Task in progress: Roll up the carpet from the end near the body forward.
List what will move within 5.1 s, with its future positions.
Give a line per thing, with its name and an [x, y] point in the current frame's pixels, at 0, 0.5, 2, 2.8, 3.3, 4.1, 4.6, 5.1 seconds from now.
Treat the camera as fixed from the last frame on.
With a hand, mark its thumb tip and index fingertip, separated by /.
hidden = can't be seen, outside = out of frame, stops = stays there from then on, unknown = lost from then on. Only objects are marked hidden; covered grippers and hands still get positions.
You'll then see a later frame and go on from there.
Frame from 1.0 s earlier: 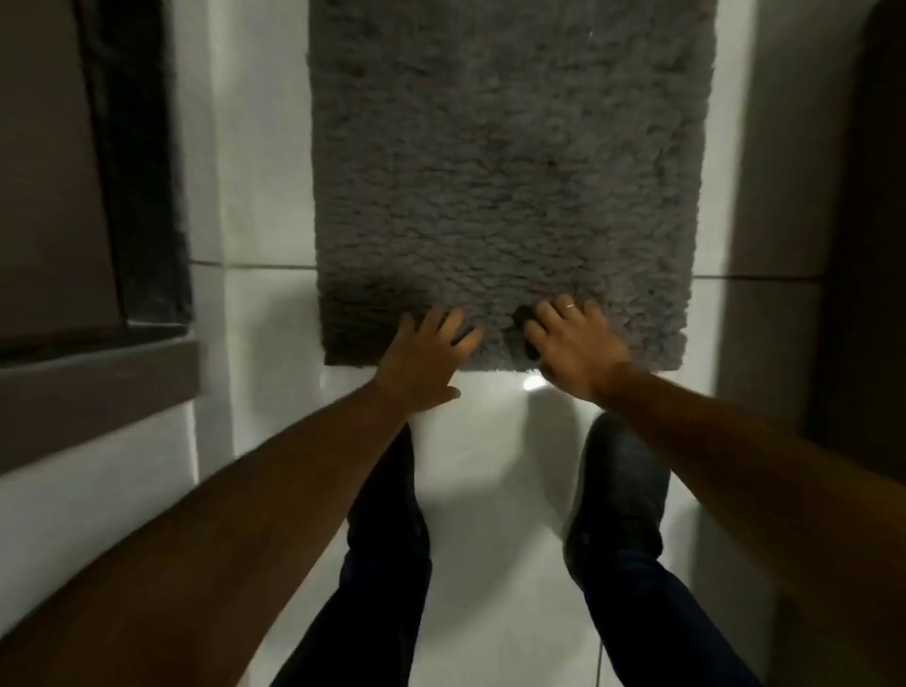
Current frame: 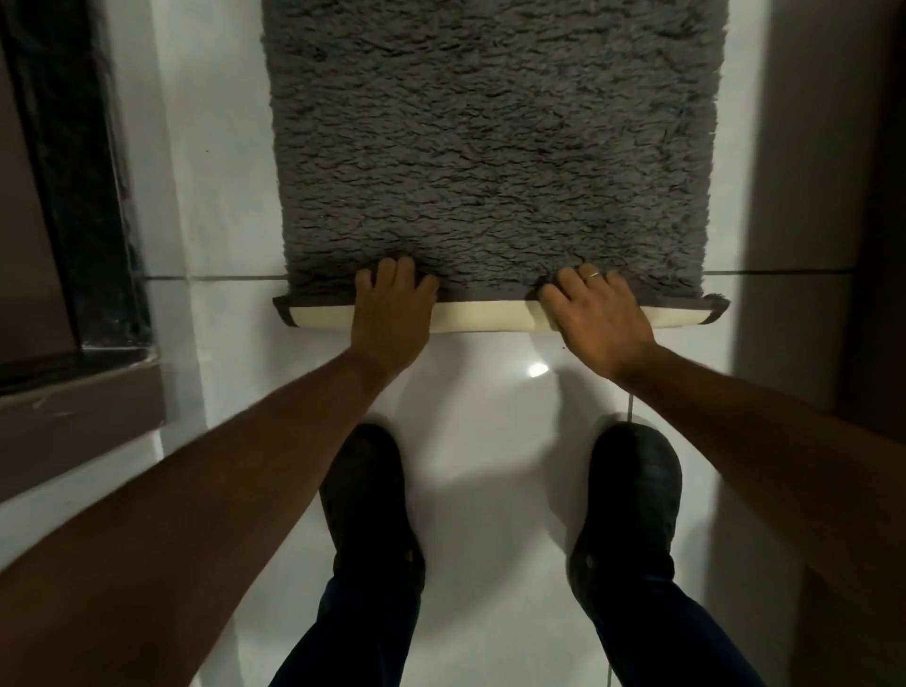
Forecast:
gray shaggy carpet with cream backing: [495, 163] [497, 153] [497, 129] [498, 116] [485, 195] [481, 189] [476, 303] [479, 254]
left hand: [419, 300]/[416, 299] [425, 318]/[431, 288] [452, 313]/[451, 276] [457, 289]/[449, 187] [442, 353]/[440, 298] [443, 306]/[426, 209] [441, 375]/[431, 298] [424, 321]/[424, 209]
right hand: [564, 314]/[556, 294] [562, 307]/[554, 285] [554, 308]/[562, 275] [518, 272]/[561, 162] [516, 361]/[538, 299] [515, 305]/[545, 212] [517, 370]/[528, 311] [497, 316]/[534, 218]

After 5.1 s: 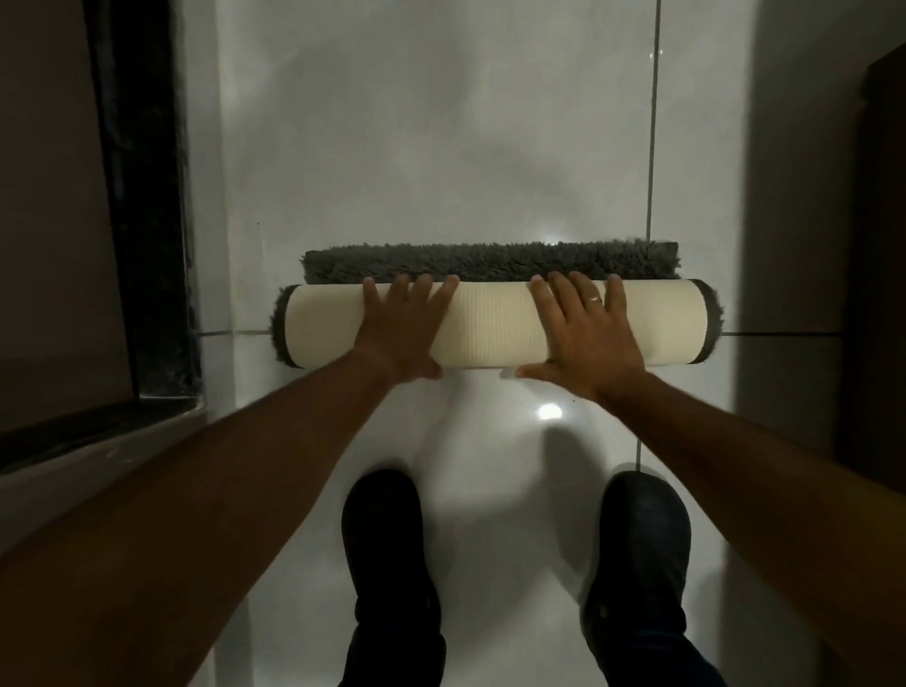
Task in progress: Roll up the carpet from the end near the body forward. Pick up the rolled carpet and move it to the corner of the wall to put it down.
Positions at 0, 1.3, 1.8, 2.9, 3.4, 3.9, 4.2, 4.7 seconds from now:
gray shaggy carpet with cream backing: [495, 317] [496, 345] [497, 211] hidden hidden hidden outside hidden
left hand: [445, 375]/[447, 277] [447, 389]/[444, 311] [459, 223]/[456, 26] unknown
right hand: [512, 374]/[544, 286] [516, 377]/[521, 282] [498, 271]/[511, 174] unknown

